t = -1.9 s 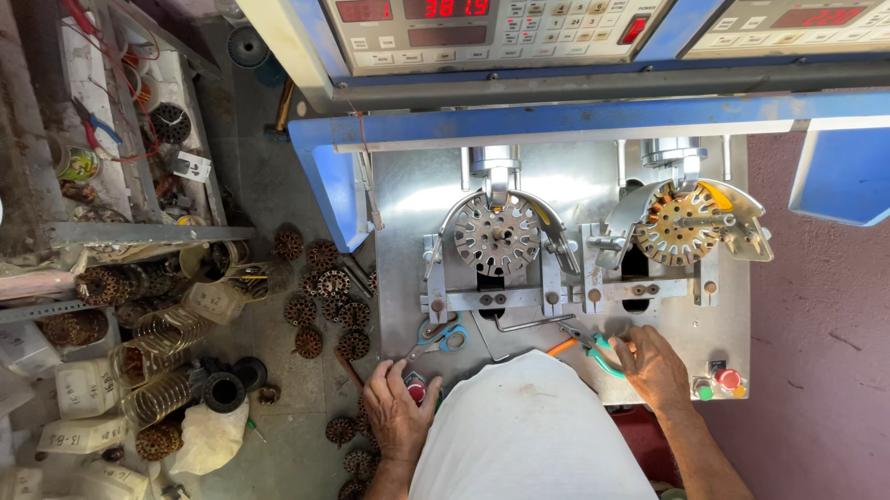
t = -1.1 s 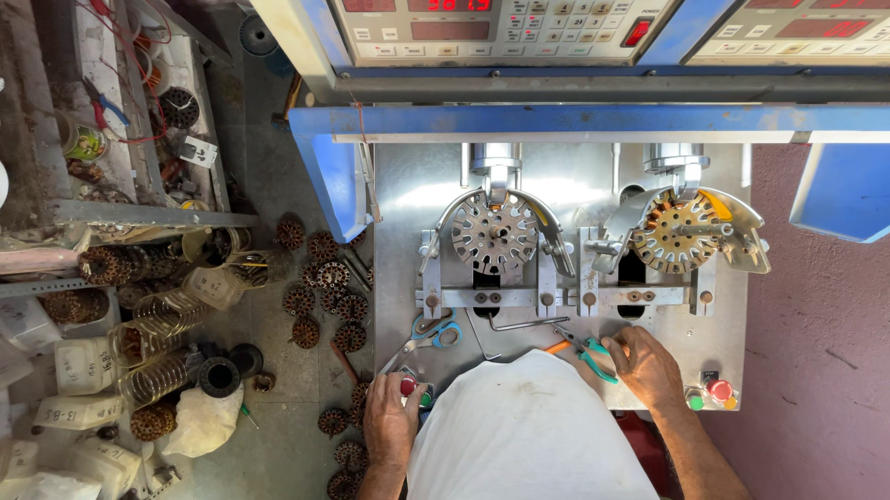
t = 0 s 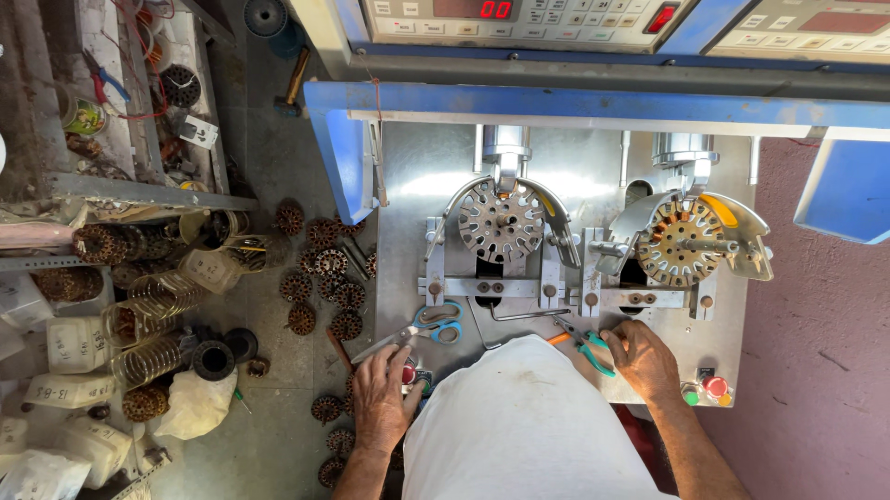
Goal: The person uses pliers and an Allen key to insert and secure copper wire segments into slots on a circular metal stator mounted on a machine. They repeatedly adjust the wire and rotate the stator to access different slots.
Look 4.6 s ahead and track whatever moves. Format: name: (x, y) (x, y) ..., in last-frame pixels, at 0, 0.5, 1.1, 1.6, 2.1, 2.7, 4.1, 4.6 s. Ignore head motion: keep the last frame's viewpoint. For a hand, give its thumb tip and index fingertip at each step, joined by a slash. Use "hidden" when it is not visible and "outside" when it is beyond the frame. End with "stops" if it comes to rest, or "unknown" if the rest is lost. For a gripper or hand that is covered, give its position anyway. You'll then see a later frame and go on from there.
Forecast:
silver slotted stator: (499, 222) (499, 222) (499, 222) (499, 222) (499, 222) (499, 222) (499, 222) (479, 239)
left hand: (423, 387)/(406, 347) (423, 386)/(410, 352) (427, 383)/(408, 354) (422, 387)/(407, 356) (425, 382)/(408, 356) (421, 367)/(405, 346) (467, 295)/(459, 274) (464, 242)/(471, 209)
right hand: (604, 336)/(614, 342) (604, 336)/(615, 344) (603, 336)/(614, 345) (602, 336)/(616, 346) (602, 336)/(615, 351) (602, 342)/(613, 342) (510, 195)/(512, 194) (500, 198)/(499, 191)

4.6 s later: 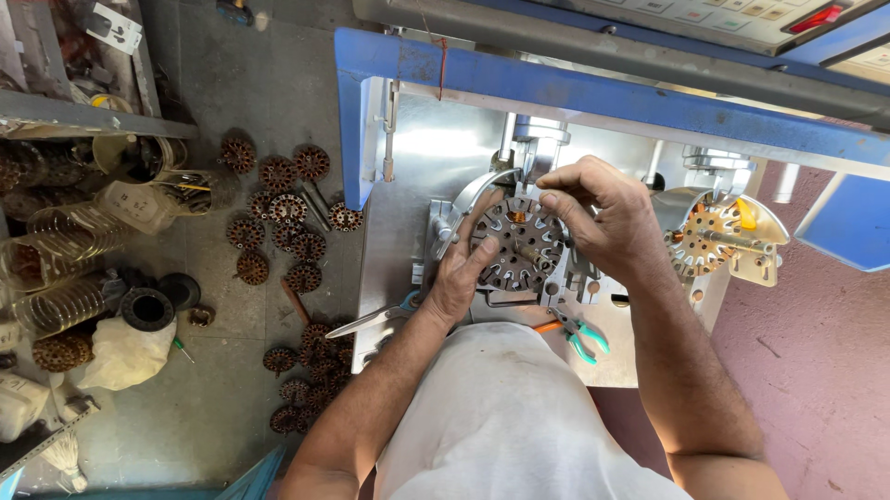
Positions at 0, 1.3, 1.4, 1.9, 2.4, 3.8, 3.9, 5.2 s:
left hand: (494, 241)/(496, 194) (499, 256)/(491, 206) (498, 256)/(491, 207) (444, 316)/(441, 302) (407, 374)/(402, 360) (467, 357)/(459, 342) (463, 355)/(454, 342) (373, 361)/(345, 337)
right hand: (545, 196)/(544, 186) (541, 238)/(542, 231) (568, 233)/(572, 224) (583, 335)/(589, 325) (558, 381)/(557, 368) (491, 351)/(500, 344) (493, 351)/(500, 343) (508, 345)/(498, 316)

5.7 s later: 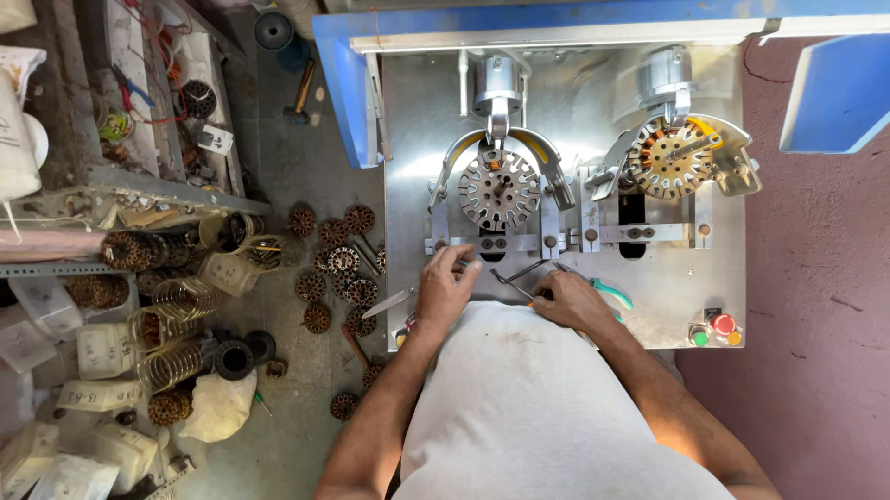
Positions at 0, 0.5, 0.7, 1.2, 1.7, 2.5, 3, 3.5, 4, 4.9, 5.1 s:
orange-handled pliers: (533, 303) (547, 296) (549, 295) (545, 296) stops
thin Allen key: (512, 285) hidden hidden hidden (517, 246) (517, 242) (520, 239) (526, 236) (517, 240) (509, 243) (508, 245)
left hand: (477, 263)/(470, 248) (513, 270)/(508, 261) (517, 306)/(519, 288) (514, 309)/(526, 299) (499, 234)/(501, 234) (491, 223)/(477, 208) (490, 214)/(478, 198) (492, 214)/(480, 195) (488, 216)/(479, 209) (491, 219)/(495, 216) (489, 220)/(495, 217)
right hand: (538, 304)/(538, 295) (553, 312)/(551, 303) (563, 309)/(567, 303) (567, 286)/(564, 280) (529, 266)/(525, 260) (523, 255)/(515, 247) (527, 256)/(519, 244) (532, 253)/(530, 236) (522, 253)/(515, 242) (518, 259)/(507, 250) (516, 254)/(502, 247)

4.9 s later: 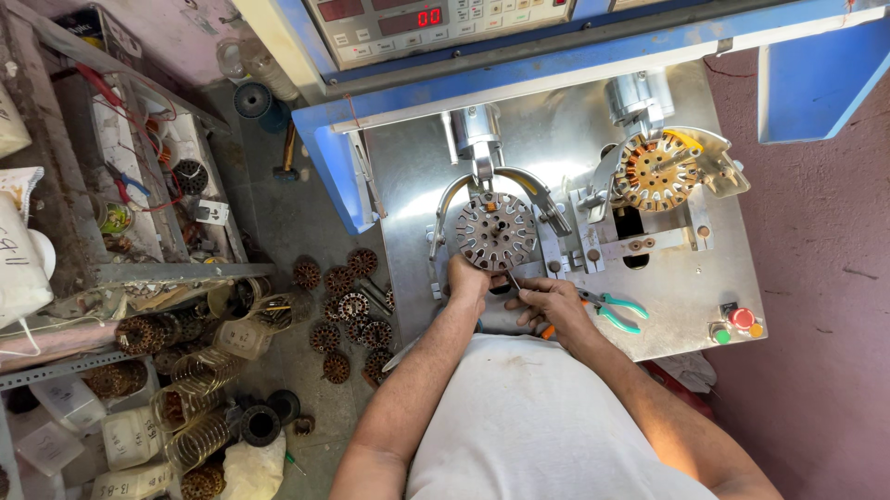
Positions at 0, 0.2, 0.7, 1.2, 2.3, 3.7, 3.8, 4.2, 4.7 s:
orange-handled pliers: (548, 331) (548, 331) (548, 331) (548, 331) (548, 331) (548, 331) (548, 331) (586, 306) (616, 317)
thin Allen key: (515, 282) (513, 283) (507, 277) (508, 283) (516, 323) (545, 341) (547, 339) (539, 336) (531, 331)
left hand: (492, 255)/(496, 251) (491, 256)/(496, 252) (479, 252)/(488, 247) (482, 256)/(488, 252) (451, 229)/(470, 241) (528, 343)/(532, 335) (526, 341)/(528, 333) (521, 340)/(518, 332) (540, 323)/(535, 315)
right hand: (526, 293)/(514, 285) (523, 288)/(509, 282) (511, 284)/(513, 308) (512, 308)/(521, 312) (547, 243)/(550, 232) (574, 339)/(575, 326) (585, 331)/(586, 325) (606, 326)/(602, 326) (634, 344)/(615, 335)

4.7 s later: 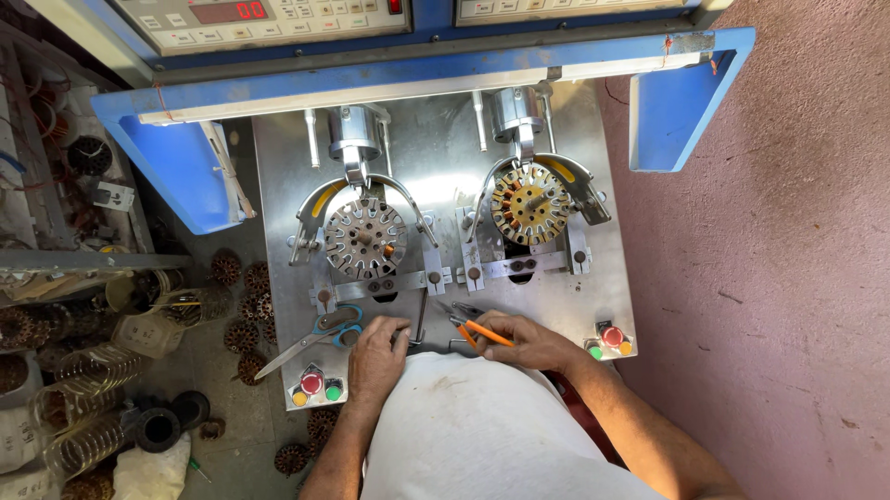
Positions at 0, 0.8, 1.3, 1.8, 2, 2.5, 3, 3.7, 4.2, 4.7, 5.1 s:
left hand: (406, 331)/(404, 323) (500, 270)/(502, 261) (499, 266)/(501, 263) (518, 202)/(500, 199) (509, 186)/(512, 186) (504, 185)/(504, 188) (503, 185)/(504, 187) (508, 264)/(516, 257) (473, 292)/(484, 286) (393, 287)/(406, 277) (324, 315)/(336, 309)
right hand: (487, 357)/(473, 347) (564, 270)/(555, 259) (598, 279)/(609, 259) (554, 150)/(552, 138) (508, 159)/(510, 149) (516, 170)/(515, 165) (529, 170)/(530, 159) (616, 321)/(611, 302) (596, 341)/(615, 329) (586, 357)/(616, 328) (490, 343)/(481, 321)

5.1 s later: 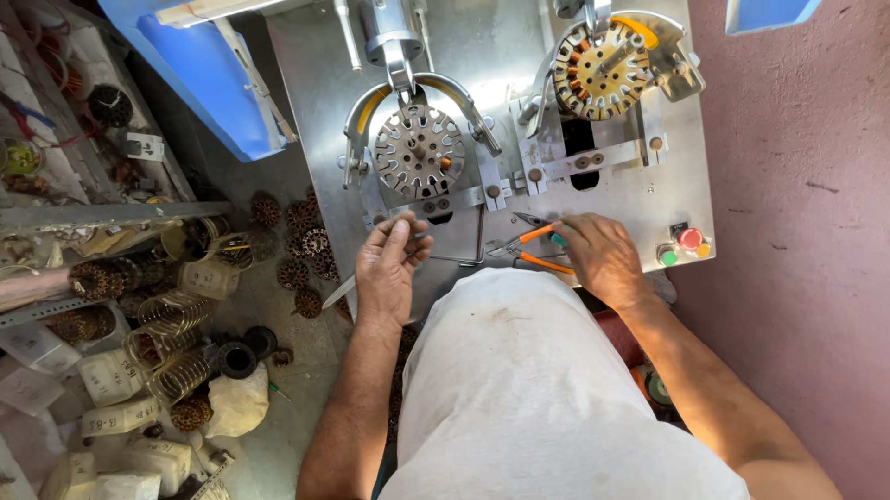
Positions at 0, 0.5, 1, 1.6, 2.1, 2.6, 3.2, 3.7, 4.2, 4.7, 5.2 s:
orange-handled pliers: (530, 249) (535, 248) (519, 199) (508, 196) (499, 188) (505, 181) (504, 177) (505, 176) (501, 173) (534, 224) (502, 234)
left hand: (401, 225)/(411, 219) (420, 225)/(430, 218) (420, 174)/(438, 172) (416, 174)/(426, 166) (419, 172)/(430, 165) (432, 162)/(428, 154) (437, 162)/(427, 154) (436, 162)/(424, 151) (436, 162)/(426, 153) (425, 167)/(428, 157) (416, 173)/(424, 164)
right hand: (570, 248)/(561, 224) (544, 252)/(557, 245) (515, 202)/(496, 213) (501, 181)/(485, 213) (483, 182)/(479, 206) (482, 179)/(508, 202) (477, 174)/(512, 196) (479, 175)/(512, 196) (473, 168)/(509, 190) (513, 238)/(522, 229) (505, 252)/(502, 216)

